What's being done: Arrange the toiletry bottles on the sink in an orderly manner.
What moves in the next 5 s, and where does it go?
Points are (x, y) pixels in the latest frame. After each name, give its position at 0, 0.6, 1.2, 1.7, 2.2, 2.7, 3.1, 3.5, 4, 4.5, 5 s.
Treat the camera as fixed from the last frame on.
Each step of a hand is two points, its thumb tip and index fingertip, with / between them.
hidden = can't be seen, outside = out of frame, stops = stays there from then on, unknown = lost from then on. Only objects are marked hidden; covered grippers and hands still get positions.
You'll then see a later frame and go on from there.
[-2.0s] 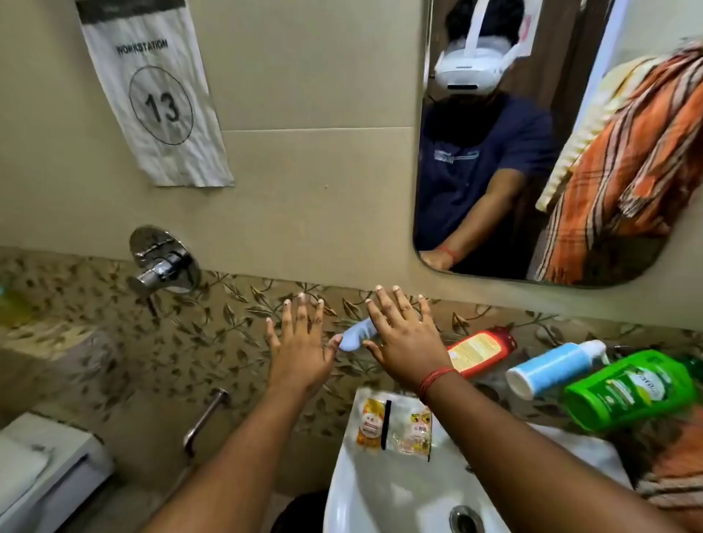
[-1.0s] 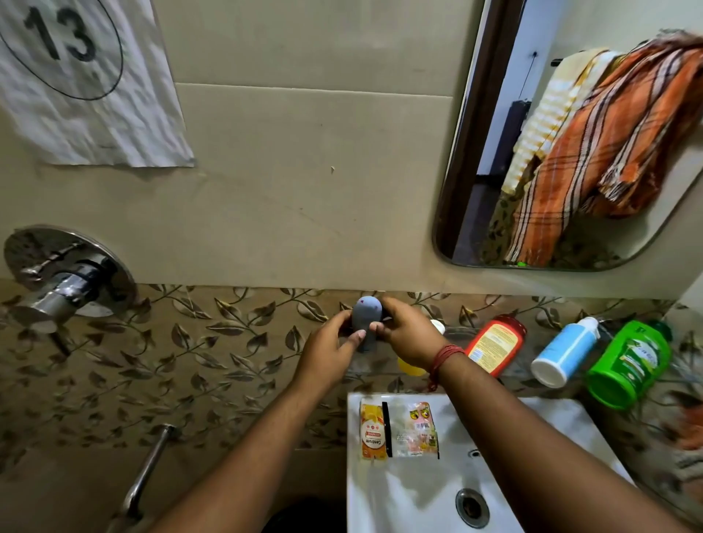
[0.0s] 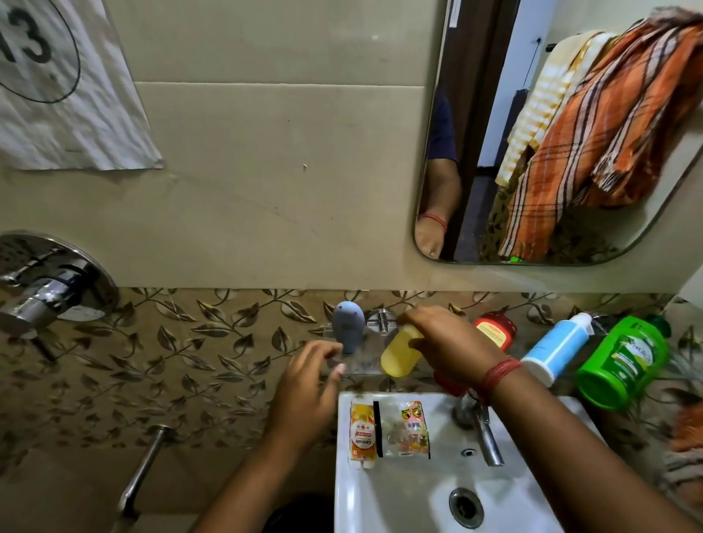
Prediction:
small yellow squeeze bottle: (403, 351) (407, 355) (420, 320) (415, 327) stops
red shampoo bottle: (483, 342) (483, 342) (483, 342) (483, 342) (483, 342) (470, 353) (473, 358) (488, 328) (483, 307) (485, 307) (494, 309)
left hand: (341, 366)/(344, 346) (400, 377)/(397, 346) (412, 344)/(394, 306) (411, 353)/(392, 312) (416, 355)/(394, 312) (444, 378)/(438, 358) (472, 392)/(460, 365) (471, 375)/(473, 338) (472, 336)/(475, 311) (472, 336)/(472, 311) (472, 353)/(465, 331)
right hand: (409, 339)/(393, 312) (407, 367)/(387, 341) (418, 319)/(413, 303) (413, 340)/(405, 309) (415, 342)/(408, 303) (491, 380)/(476, 346) (476, 382)/(488, 357) (486, 368)/(505, 325) (487, 331)/(495, 301) (490, 336)/(496, 306) (534, 340)/(546, 308)

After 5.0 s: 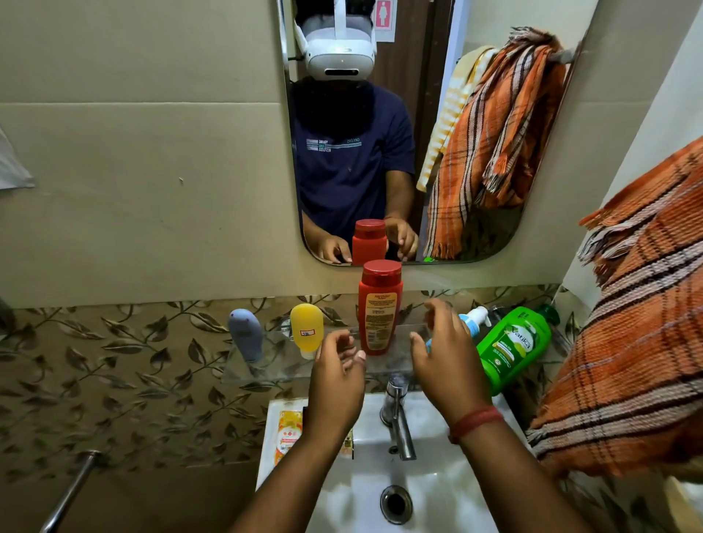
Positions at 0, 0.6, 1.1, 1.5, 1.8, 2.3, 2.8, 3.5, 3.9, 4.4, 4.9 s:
light blue bottle with white pump: (468, 325) (452, 337) (450, 316) (467, 302) (455, 310) (458, 307) stops
green Vatika pump bottle: (512, 346) (512, 346) (512, 346) (512, 346) (512, 346) (512, 346) (512, 346) (522, 341) (538, 295) (540, 291) (550, 288)
left hand: (361, 350)/(355, 330) (438, 350)/(432, 335) (439, 356)/(435, 320) (452, 343)/(446, 296) (446, 344)/(442, 299) (445, 342)/(439, 298) (446, 347)/(434, 321) (495, 388)/(495, 354) (523, 364)/(510, 305) (524, 363)/(496, 299) (519, 362)/(493, 302)
right hand: (413, 334)/(423, 304) (427, 398)/(436, 358) (451, 346)/(457, 321) (460, 333)/(473, 303) (446, 335)/(459, 304) (439, 335)/(458, 307) (485, 323)/(498, 308) (498, 363)/(519, 348) (516, 330)/(545, 295) stops

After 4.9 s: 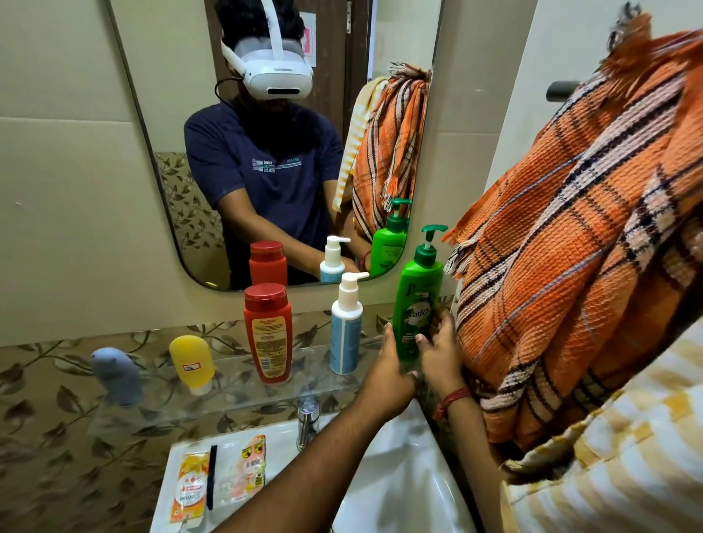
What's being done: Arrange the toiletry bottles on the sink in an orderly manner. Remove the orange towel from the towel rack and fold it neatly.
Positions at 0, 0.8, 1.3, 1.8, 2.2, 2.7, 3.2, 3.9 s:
orange plaid towel: (571, 242) (571, 242) (571, 242) (530, 282) (554, 267) (496, 348) (325, 469) outside
left hand: (414, 375)/(391, 318) (413, 391)/(392, 336) (415, 296)/(423, 224) (576, 126)/(544, 126) (658, 85)/(600, 122) (487, 376)/(535, 359) (388, 237)/(441, 246) (363, 461)/(401, 428)
right hand: (416, 340)/(435, 308) (410, 396)/(429, 352) (434, 314)/(447, 239) (578, 178)/outside (513, 258)/(591, 160) (565, 173)/(609, 171) (317, 373)/(392, 277) outside

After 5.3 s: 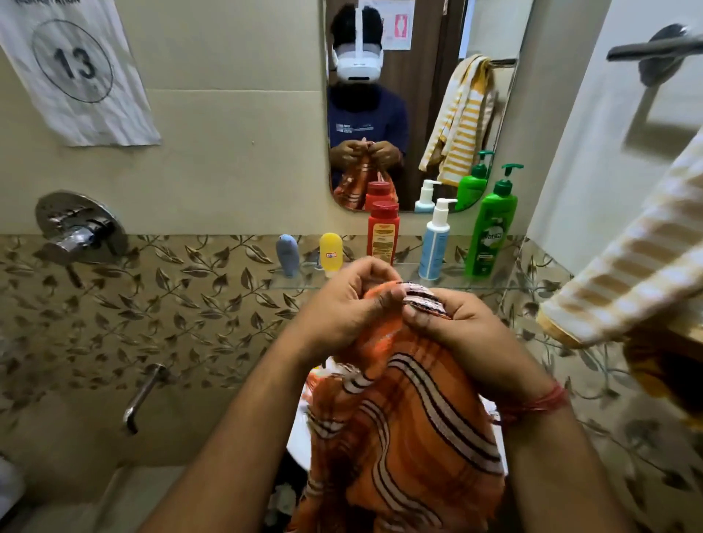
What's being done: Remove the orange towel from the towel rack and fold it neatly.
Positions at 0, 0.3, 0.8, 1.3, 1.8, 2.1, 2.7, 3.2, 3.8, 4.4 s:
orange plaid towel: (401, 418) (420, 393) (467, 351) (447, 305) (426, 294) (424, 290) (425, 284) (421, 296) (429, 299) (419, 283)
left hand: (408, 285)/(403, 285) (370, 300)/(366, 286) (445, 186)/(441, 205) (358, 143)/(374, 157) (341, 186)/(319, 196) (382, 154)/(383, 161) (430, 162)/(427, 180) (426, 188)/(424, 196) (425, 209)/(423, 172) (384, 171)/(382, 159)
right hand: (407, 312)/(392, 306) (447, 299)/(420, 293) (461, 220)/(448, 229) (482, 211)/(479, 224) (490, 196)/(503, 205) (437, 209)/(460, 211) (446, 202)/(424, 240) (417, 218)/(450, 216) (413, 214)/(424, 215) (443, 223)/(438, 217)

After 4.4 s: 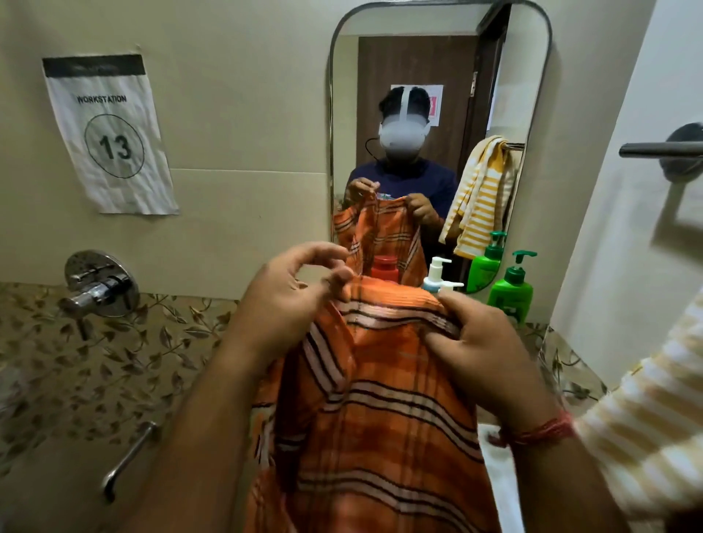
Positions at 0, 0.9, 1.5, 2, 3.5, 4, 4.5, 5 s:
orange plaid towel: (379, 407) (382, 428) (366, 405) (377, 442) (373, 465) (368, 458) (355, 438) (377, 418)
left hand: (351, 271)/(352, 256) (393, 316)/(398, 307) (324, 250)/(328, 249) (414, 346)/(420, 295) (412, 350)/(425, 317) (410, 345)/(423, 303) (372, 309)/(380, 274) (343, 276)/(340, 247)
right hand: (421, 328)/(415, 321) (397, 328)/(413, 331) (424, 341)/(425, 344) (396, 339)/(401, 329) (400, 363)/(387, 337) (402, 371)/(417, 354) (402, 362)/(401, 359) (440, 353)/(440, 349)

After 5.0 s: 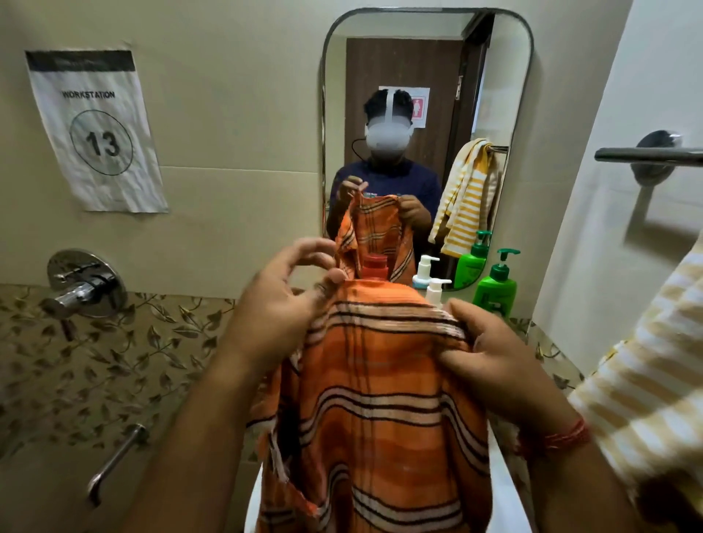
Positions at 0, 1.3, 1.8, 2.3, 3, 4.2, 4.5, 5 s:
orange plaid towel: (373, 407) (394, 419) (396, 441) (392, 436) (369, 443) outside outside outside
left hand: (340, 272)/(336, 244) (351, 290)/(367, 266) (422, 333)/(425, 319) (404, 328)/(406, 302) (399, 330)/(397, 340) (379, 435)/(393, 391) (400, 419)/(404, 428) (417, 411)/(427, 428)
right hand: (432, 345)/(432, 340) (447, 329)/(447, 345) (405, 317)/(405, 327) (424, 329)/(431, 343) (426, 369)/(419, 351) (406, 411)/(408, 427) (414, 433)/(414, 449) (409, 467)/(416, 470)

